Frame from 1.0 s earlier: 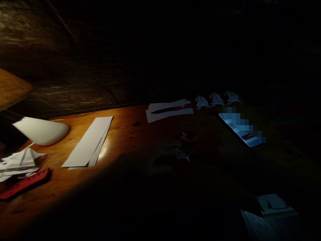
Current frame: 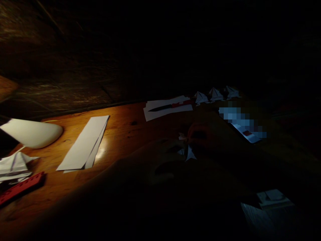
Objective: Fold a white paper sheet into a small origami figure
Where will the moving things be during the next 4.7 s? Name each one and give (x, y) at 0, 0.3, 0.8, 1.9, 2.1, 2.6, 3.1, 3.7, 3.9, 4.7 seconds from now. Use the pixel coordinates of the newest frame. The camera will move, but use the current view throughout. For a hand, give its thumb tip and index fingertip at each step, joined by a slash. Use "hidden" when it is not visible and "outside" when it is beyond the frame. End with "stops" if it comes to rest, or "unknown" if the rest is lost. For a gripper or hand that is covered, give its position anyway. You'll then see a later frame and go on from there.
right hand: (187, 140)/(189, 140) (186, 138)/(188, 139) (187, 138)/(188, 138) (184, 137)/(190, 139) (185, 137)/(190, 139) (186, 136)/(188, 137) (185, 136)/(187, 137) (186, 136)/(186, 137) (190, 136)/(187, 137) (189, 136)/(185, 134)

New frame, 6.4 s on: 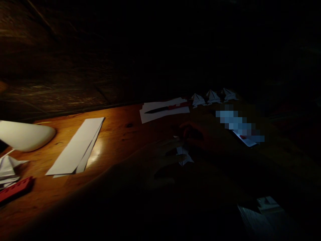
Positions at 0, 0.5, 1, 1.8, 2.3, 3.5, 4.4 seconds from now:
left hand: (176, 175)/(182, 160) (175, 181)/(186, 159) (178, 181)/(189, 152) (187, 166)/(188, 156) (179, 175)/(187, 161) (176, 172)/(181, 158) unknown
right hand: (186, 141)/(179, 128) (188, 140)/(179, 127) (188, 139)/(179, 131) (188, 142)/(180, 132) (189, 144)/(180, 131) (182, 156)/(176, 133) (186, 149)/(178, 133)

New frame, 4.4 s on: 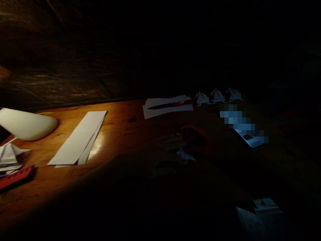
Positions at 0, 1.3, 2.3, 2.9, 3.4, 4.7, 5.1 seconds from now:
white paper origami figure: (185, 153) (183, 155) (186, 154) (186, 151) (184, 150) (181, 143) (177, 147)
right hand: (188, 147)/(181, 130) (191, 144)/(176, 136) (191, 149)/(177, 141) (191, 148)/(178, 140) (191, 148)/(178, 142) (191, 139)/(192, 140) (189, 142)/(188, 145)

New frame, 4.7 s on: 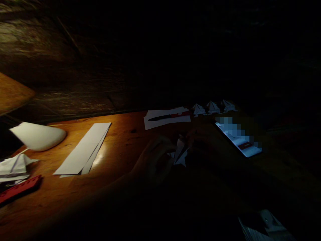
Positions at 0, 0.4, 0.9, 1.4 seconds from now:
left hand: (170, 157)/(177, 150) (176, 151)/(171, 133) (172, 150)/(173, 143) (176, 152)/(175, 143)
right hand: (189, 149)/(190, 150) (187, 152)/(186, 154) (186, 153)/(182, 154) (186, 148)/(190, 155)

